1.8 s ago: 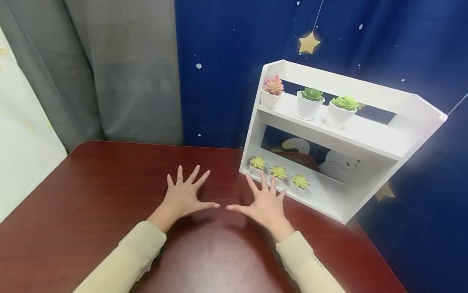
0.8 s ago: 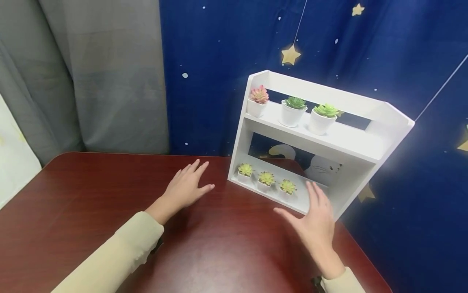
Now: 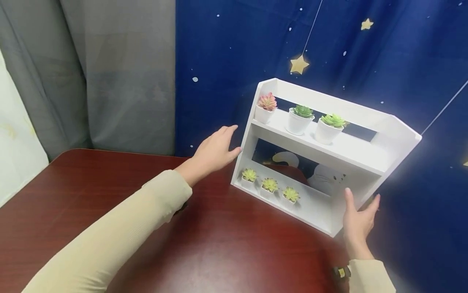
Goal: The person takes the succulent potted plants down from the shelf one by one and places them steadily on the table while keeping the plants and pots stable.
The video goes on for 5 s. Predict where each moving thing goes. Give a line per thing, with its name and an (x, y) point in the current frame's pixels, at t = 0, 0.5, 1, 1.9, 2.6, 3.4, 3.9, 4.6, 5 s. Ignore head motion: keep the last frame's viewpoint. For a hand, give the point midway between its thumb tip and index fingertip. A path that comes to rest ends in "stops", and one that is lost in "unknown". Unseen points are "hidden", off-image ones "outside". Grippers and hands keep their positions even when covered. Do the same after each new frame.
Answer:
pink succulent in square white pot: (266, 108) (266, 108) (266, 108) (271, 108) (274, 106) (271, 108) (265, 107) (240, 115) (228, 130)
left hand: (234, 137) (253, 123) (260, 116) (263, 114) (268, 112) (265, 111) (258, 109) (231, 116) (220, 132)
right hand: (364, 192) (353, 199) stops

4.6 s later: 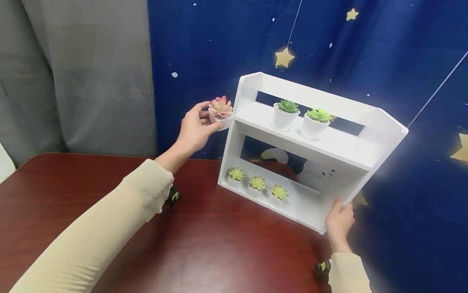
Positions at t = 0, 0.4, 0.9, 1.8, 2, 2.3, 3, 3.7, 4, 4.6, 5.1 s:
pink succulent in square white pot: (221, 112) (210, 129) (192, 153) (179, 178) (175, 181) (168, 186) (164, 187) (162, 185) (167, 184) stops
left hand: (211, 113) (201, 131) (184, 155) (171, 181) (167, 183) (160, 187) (154, 188) (151, 185) (154, 180) (171, 161) (202, 153)

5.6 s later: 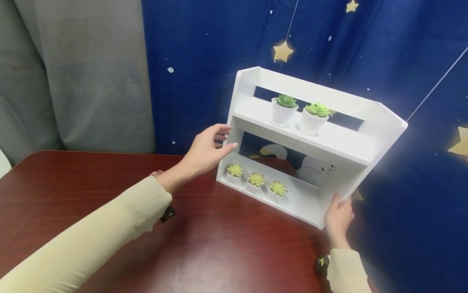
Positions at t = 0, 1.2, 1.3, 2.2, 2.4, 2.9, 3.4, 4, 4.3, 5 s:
dark green succulent in round white pot: (284, 110) (284, 110) (284, 110) (284, 107) (281, 107) (268, 111) (233, 141) (204, 167) (197, 175) (194, 179)
left hand: (230, 136) (267, 111) (266, 107) (278, 105) (277, 106) (266, 114) (231, 141) (200, 168) (192, 175) (188, 180)

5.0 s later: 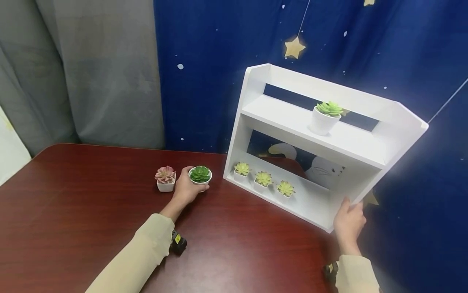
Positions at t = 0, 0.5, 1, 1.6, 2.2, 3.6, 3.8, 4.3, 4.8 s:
left hand: (194, 177) (189, 178) (186, 177) (195, 165) (237, 141) (316, 116) (318, 115) (316, 114) (319, 121)

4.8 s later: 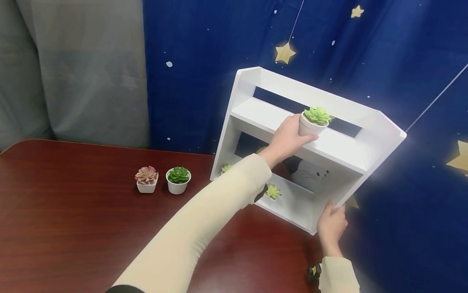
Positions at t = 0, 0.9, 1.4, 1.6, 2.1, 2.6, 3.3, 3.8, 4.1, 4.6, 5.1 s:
light green succulent in round white pot: (314, 122) (287, 156) (258, 169) (250, 169) (231, 173) (216, 173) (208, 177) stops
left hand: (307, 126) (280, 159) (252, 172) (244, 174) (226, 176) (212, 177) (204, 181) (201, 177) (205, 172) (218, 169) (228, 181)

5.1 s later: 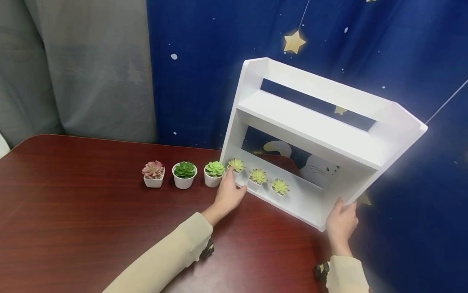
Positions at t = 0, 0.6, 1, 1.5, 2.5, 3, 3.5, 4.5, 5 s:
small yellow-green succulent in white pot: (235, 168) (235, 168) (236, 167) (236, 166) (238, 168) (230, 176) (206, 186) (157, 194) (145, 197)
left hand: (235, 177) (231, 176) (229, 172) (230, 168) (232, 171) (223, 178) (198, 188) (154, 198) (143, 201)

